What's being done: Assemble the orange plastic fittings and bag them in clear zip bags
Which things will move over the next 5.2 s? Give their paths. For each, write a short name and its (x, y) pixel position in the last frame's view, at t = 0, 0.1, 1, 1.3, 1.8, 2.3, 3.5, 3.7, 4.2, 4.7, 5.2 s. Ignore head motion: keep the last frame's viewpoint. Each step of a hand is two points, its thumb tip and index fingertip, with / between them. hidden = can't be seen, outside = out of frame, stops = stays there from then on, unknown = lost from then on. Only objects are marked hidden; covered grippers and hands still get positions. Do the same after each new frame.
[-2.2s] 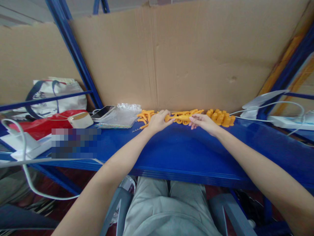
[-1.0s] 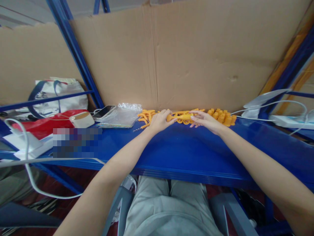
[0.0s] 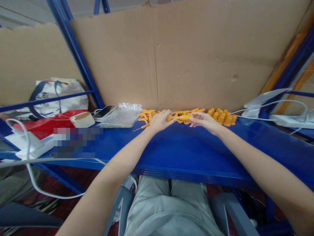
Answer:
orange T-handle with metal screw: (170, 117) (170, 117) (175, 112) (174, 104) (169, 109) (164, 114) (164, 114) (164, 114) hidden hidden hidden
orange plastic sleeve: (185, 117) (185, 117) (189, 113) (182, 106) (175, 112) (169, 118) (169, 118) (169, 118) hidden hidden hidden
orange T-handle with metal screw: (145, 126) (145, 126) (154, 125) (157, 125) (158, 122) (158, 124) (166, 126) (166, 124) (168, 120) stops
orange plastic sleeve: hidden hidden hidden hidden hidden hidden (212, 126) (205, 128) (191, 119) (189, 119) (186, 120)
left hand: (175, 119)/(171, 116) (174, 119)/(171, 116) (158, 125)/(157, 119) (157, 126)/(156, 121) (159, 123)/(158, 118) (159, 117)/(159, 114) (163, 127)/(164, 126) (164, 125)/(163, 125) (170, 122)/(169, 116) (171, 121)/(170, 113) (173, 121)/(172, 116)
right hand: (187, 118)/(186, 116) (187, 119)/(186, 116) (188, 116)/(190, 110) (179, 108)/(178, 103) (166, 116)/(165, 116) (177, 117)/(175, 111) (208, 122)/(211, 120) (202, 129)/(205, 128) (190, 122)/(189, 120) (188, 121)/(184, 118) (185, 121)/(180, 117)

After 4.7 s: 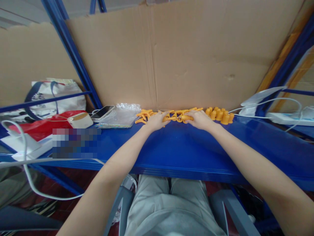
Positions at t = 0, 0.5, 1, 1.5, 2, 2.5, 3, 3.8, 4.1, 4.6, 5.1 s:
right hand: (186, 120)/(183, 117) (183, 121)/(178, 116) (186, 120)/(182, 110) (183, 115)/(182, 115) (185, 114)/(184, 114) (184, 118)/(185, 113) (184, 110)/(185, 118) (183, 114)/(185, 116) (185, 107)/(185, 121) (184, 108)/(187, 120) (183, 112)/(184, 119)

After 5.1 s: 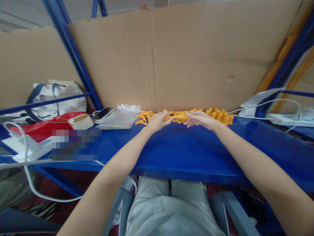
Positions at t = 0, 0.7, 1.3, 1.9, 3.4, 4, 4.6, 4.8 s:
orange T-handle with metal screw: (167, 118) (168, 118) (167, 118) (167, 117) (183, 111) stops
left hand: (171, 119)/(167, 117) (172, 119)/(168, 118) (171, 119)/(167, 118) (171, 119)/(168, 118) (152, 121)/(153, 121) (151, 119)/(152, 119) (152, 118)/(153, 120) (152, 114)/(153, 115)
right hand: (183, 113)/(184, 120) (184, 110)/(184, 123) (183, 117)/(182, 117) (184, 115)/(184, 118) (188, 120)/(187, 110) (194, 115)/(194, 106) (194, 119)/(194, 111) (195, 119)/(194, 111)

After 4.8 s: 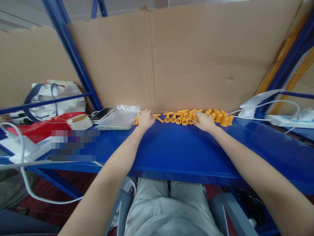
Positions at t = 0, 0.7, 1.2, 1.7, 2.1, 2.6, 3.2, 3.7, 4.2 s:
orange T-handle with metal screw: (158, 119) (158, 124) (162, 125) (163, 124) (166, 119) stops
orange plastic sleeve: hidden hidden (212, 121) (213, 124) (193, 117) (188, 118) (182, 120) (180, 118) (181, 117)
left hand: (152, 115)/(153, 116) (155, 111)/(155, 106) (166, 115)/(163, 122) (164, 122)/(163, 125) (163, 120)/(165, 119) (164, 121)/(165, 120) (167, 121)/(169, 121) stops
right hand: (194, 119)/(193, 112) (213, 118)/(211, 114) (212, 116)/(214, 114) (210, 123)/(212, 122) (193, 119)/(190, 115) (188, 119)/(186, 116) (184, 121)/(180, 117) (182, 120)/(177, 115) (182, 117)/(180, 114)

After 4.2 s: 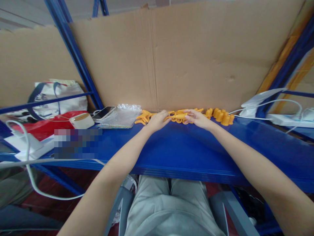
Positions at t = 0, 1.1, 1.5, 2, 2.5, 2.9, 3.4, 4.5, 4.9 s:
orange T-handle with metal screw: (169, 117) (169, 117) (169, 117) (170, 117) (170, 118) (172, 120) (175, 119) (173, 120) (176, 119)
left hand: (170, 119)/(170, 118) (170, 119)/(169, 118) (170, 119)/(169, 118) (170, 119)/(170, 119) (172, 119)/(172, 118) (175, 120)/(176, 119) (176, 120)/(175, 120) (177, 120)/(175, 121) (179, 120)/(177, 121)
right hand: (183, 116)/(181, 113) (183, 118)/(182, 115) (182, 114)/(187, 120) (182, 112)/(190, 121) (184, 113)/(186, 115) (186, 112)/(187, 119) (189, 112)/(187, 119) (185, 118)/(185, 119) (186, 120)/(186, 121)

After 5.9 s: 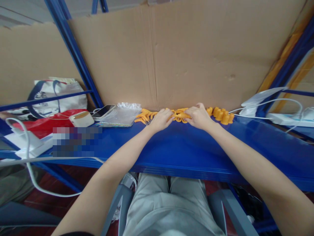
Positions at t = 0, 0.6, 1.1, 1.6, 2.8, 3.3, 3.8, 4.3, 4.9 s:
orange T-handle with metal screw: (173, 116) (174, 115) (172, 117) (173, 116) (172, 117) (173, 117) (174, 116) (182, 101) (191, 105)
orange plastic sleeve: (184, 116) (187, 116) (185, 117) (186, 116) (185, 116) (184, 117) (185, 117) (193, 106) (197, 113)
left hand: (174, 117)/(172, 118) (175, 117)/(174, 117) (172, 117)/(172, 118) (175, 116)/(173, 117) (174, 118)/(173, 118) (174, 117)/(173, 118) (174, 117)/(173, 118) (165, 115)/(169, 111) (161, 119)/(163, 118)
right hand: (185, 117)/(183, 117) (185, 120)/(182, 116) (180, 120)/(178, 117) (181, 120)/(180, 120) (180, 118)/(182, 119) (180, 115)/(185, 119) (181, 116)/(184, 119) (190, 107)/(193, 105) (194, 113)/(194, 109)

